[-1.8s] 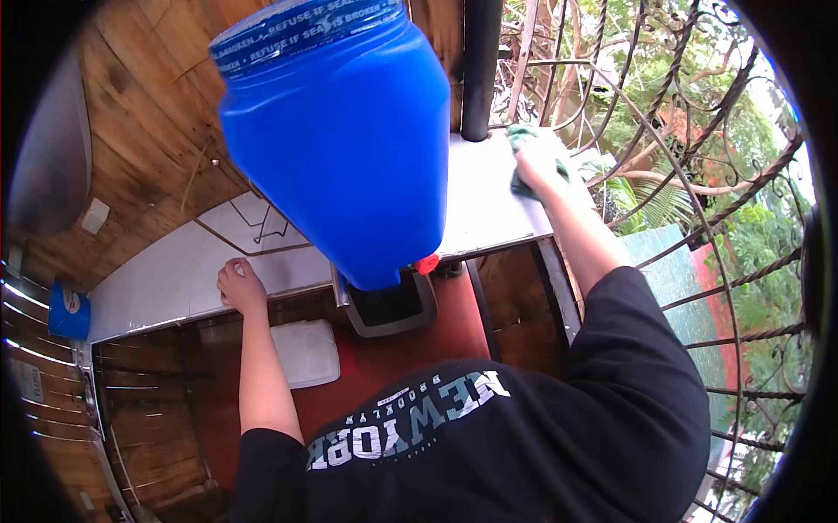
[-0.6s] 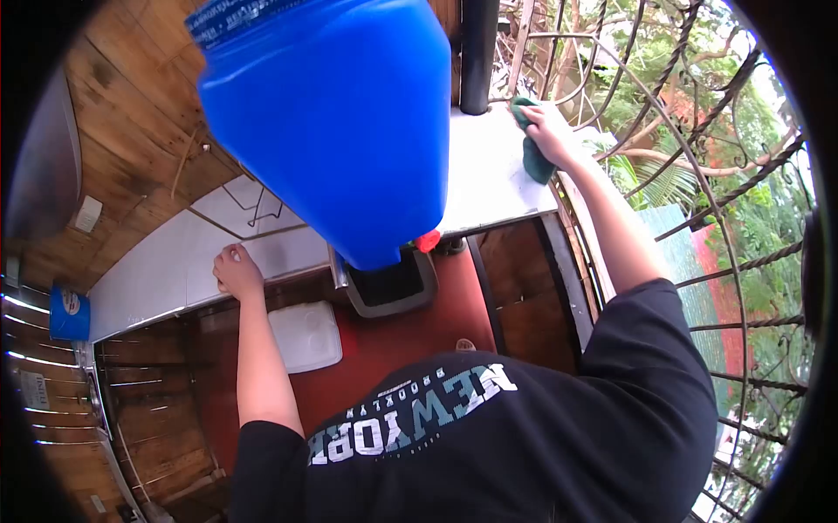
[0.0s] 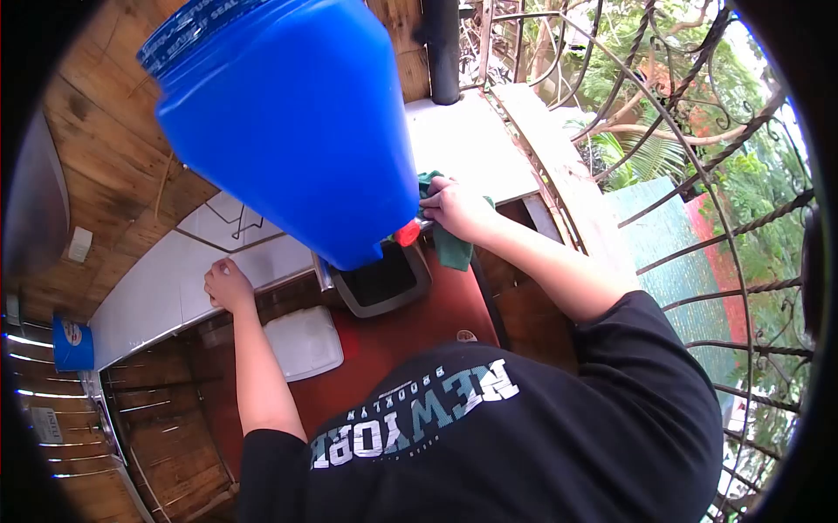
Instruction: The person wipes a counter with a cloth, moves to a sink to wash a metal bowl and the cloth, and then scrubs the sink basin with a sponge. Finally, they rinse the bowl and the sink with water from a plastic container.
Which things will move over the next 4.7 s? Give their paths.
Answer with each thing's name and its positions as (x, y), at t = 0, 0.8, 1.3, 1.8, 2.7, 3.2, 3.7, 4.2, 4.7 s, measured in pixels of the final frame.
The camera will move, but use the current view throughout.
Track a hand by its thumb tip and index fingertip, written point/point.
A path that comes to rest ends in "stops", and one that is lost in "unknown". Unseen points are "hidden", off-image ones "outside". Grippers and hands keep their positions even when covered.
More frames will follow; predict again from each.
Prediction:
dark green cloth: (450, 230) (420, 161) (414, 148) (441, 166) (534, 138) (523, 175) (565, 184) (183, 414) (116, 406)
left hand: (228, 260)/(225, 264) (228, 261)/(225, 265) (228, 261)/(224, 265) (228, 260)/(225, 264) (226, 260)/(222, 264) (227, 285)/(223, 281) (335, 516)/(337, 517) (285, 487)/(288, 486) (286, 511)/(285, 512)
right hand: (431, 213)/(424, 204) (404, 138)/(407, 141) (394, 126)/(395, 127) (441, 156)/(445, 153) (532, 106)/(522, 96) (514, 153)/(496, 146) (604, 158)/(618, 131) (158, 406)/(148, 381) (104, 396)/(106, 406)

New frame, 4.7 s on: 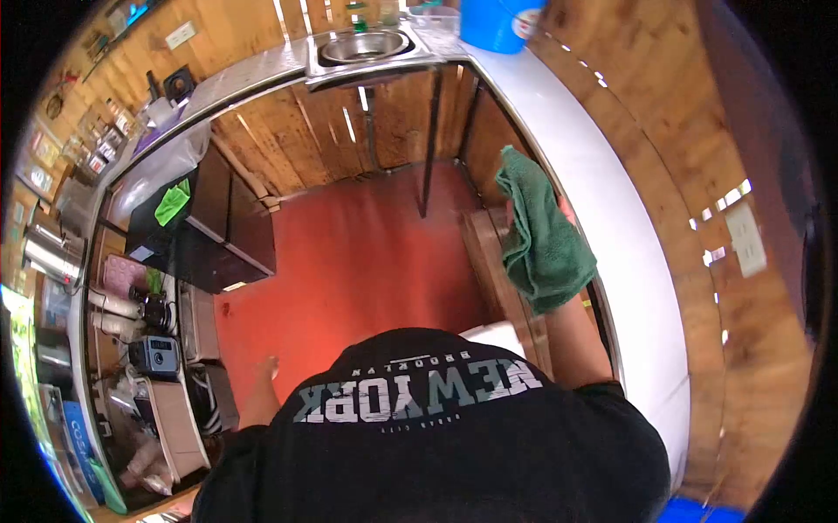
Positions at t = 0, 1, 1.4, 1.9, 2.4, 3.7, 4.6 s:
dark green cloth: (541, 235) (370, 21) (427, 34) (421, 45) (420, 48) stops
left hand: (279, 365)/(275, 358) (282, 80)/(283, 78) (320, 54)/(317, 50) (335, 54)/(327, 56) (360, 54)/(360, 56) (367, 64)/(370, 67) (364, 64)/(371, 65)
right hand: (564, 201)/(534, 184) (367, 13)/(370, 9) (418, 19)/(415, 23) (413, 30)/(415, 37) (411, 31)/(411, 41) stops

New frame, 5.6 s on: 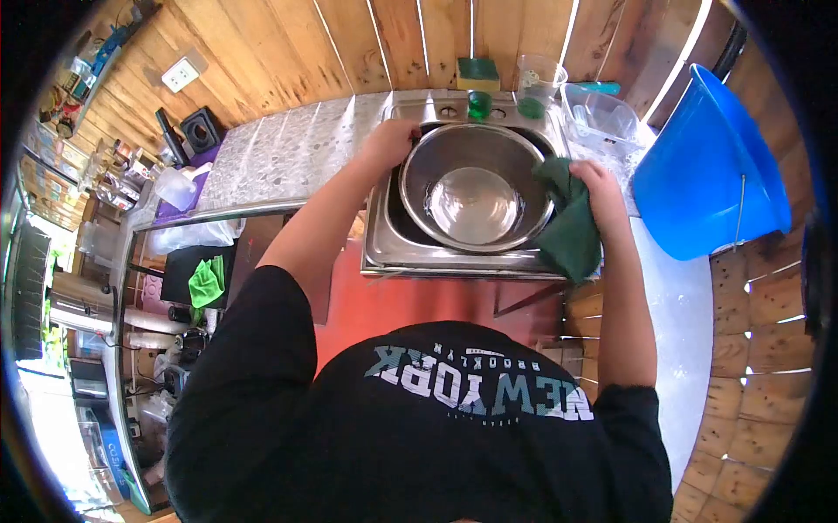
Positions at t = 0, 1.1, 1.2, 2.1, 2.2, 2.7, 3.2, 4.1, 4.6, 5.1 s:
dark green cloth: (568, 220) (485, 199) (478, 178) (457, 151) (456, 139) (486, 76) (483, 116) (500, 198) (489, 206) (484, 216)
left hand: (409, 139)/(413, 136) (466, 146)/(468, 140) (472, 135)/(478, 127) (442, 77)/(449, 78) (425, 62)/(435, 64) outside (419, 32)/(438, 36) (414, 174)/(402, 159) (400, 163)/(402, 153) (405, 164)/(403, 149)
right hand: (575, 167)/(569, 167) (473, 151)/(481, 144) (479, 125)/(486, 123) (503, 167)/(515, 165) (508, 144)/(519, 148) (533, 38)/(531, 46) (542, 37)/(537, 48) (434, 206)/(432, 181) (512, 206)/(499, 184) (458, 226)/(438, 199)

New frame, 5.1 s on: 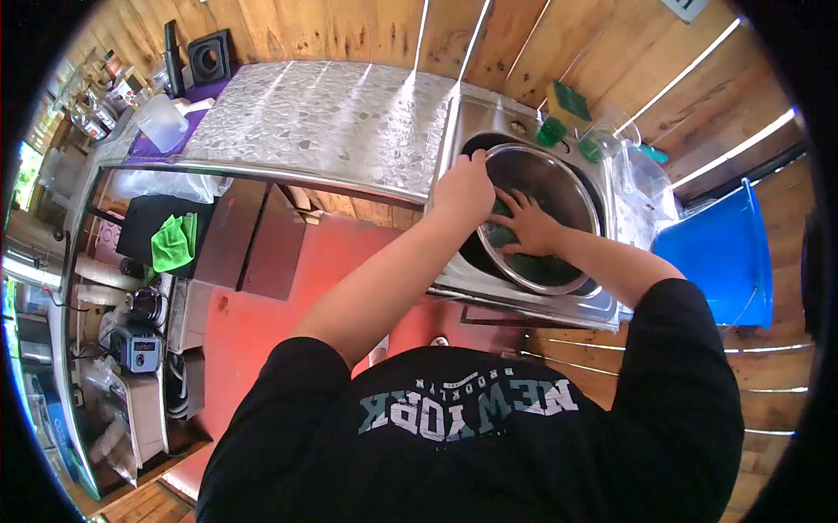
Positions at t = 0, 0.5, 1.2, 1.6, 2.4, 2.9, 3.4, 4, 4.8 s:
dark green cloth: (532, 248) (506, 209) (552, 203) (527, 222) (519, 224) (526, 233) (532, 239) (506, 206) (541, 200)
left hand: (480, 175)/(479, 157) (478, 175)/(480, 159) (481, 174)/(481, 156) (480, 173)/(479, 156) (481, 173)/(479, 155) (479, 175)/(478, 155) (478, 176)/(480, 159) (480, 177)/(481, 168) (543, 144)/(533, 146)
right hand: (502, 251)/(487, 217) (494, 225)/(498, 188) (588, 171)/(575, 161) (563, 217)/(555, 189) (534, 203)/(538, 182) (487, 215)/(489, 189) (516, 257)/(505, 207) (508, 207)/(511, 195) (572, 230)/(569, 219)

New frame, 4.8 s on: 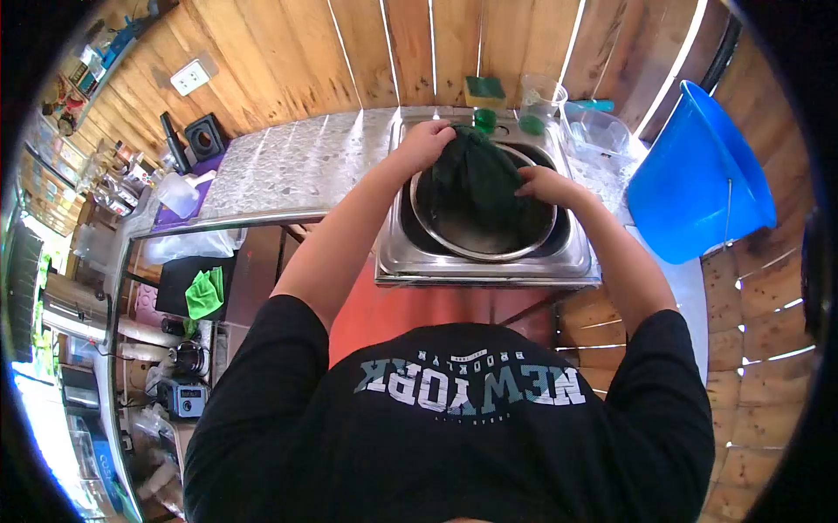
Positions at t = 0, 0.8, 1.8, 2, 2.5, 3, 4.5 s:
dark green cloth: (477, 180) (502, 147) (484, 175) (485, 178) (492, 182) (489, 172) (466, 192)
round metal bowl: (483, 203) (483, 203) (483, 203) (483, 203) (483, 203) (483, 203) (505, 182)
left hand: (455, 132)/(453, 138) (480, 149)/(481, 142) (492, 143)/(497, 155) (499, 150)/(497, 154) (510, 155)/(505, 160) (502, 153)/(499, 160) (456, 153)/(454, 152)
right hand: (518, 198)/(515, 190) (543, 116)/(548, 114) (482, 162)/(469, 169) (477, 176)/(466, 175) (480, 196)/(477, 185) (475, 195)/(487, 186) (518, 139)/(534, 143)

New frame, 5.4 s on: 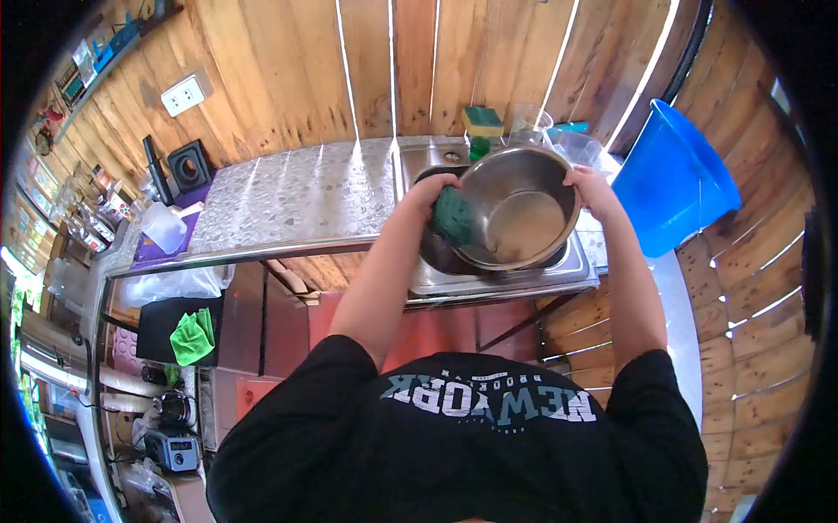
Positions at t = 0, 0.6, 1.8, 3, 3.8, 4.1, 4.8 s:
dark green cloth: (452, 216) (442, 208) (517, 200) (495, 239) stops
round metal bowl: (516, 208) (492, 221) stops
clear plastic measuring cup: hidden hidden hidden (700, 122) (557, 198) (555, 205) (558, 160)
left hand: (458, 182)/(459, 191) (441, 169)/(437, 173) (502, 190)/(500, 171) (485, 244)/(477, 239) (474, 256)/(486, 221) (476, 253)/(483, 225) (476, 233)/(475, 217)
right hand: (566, 179)/(564, 183) (544, 208)/(558, 209) (671, 160)/(667, 156) (716, 124)/(718, 129) (584, 196)/(582, 187) (570, 200)/(567, 192) (580, 157)/(574, 150)

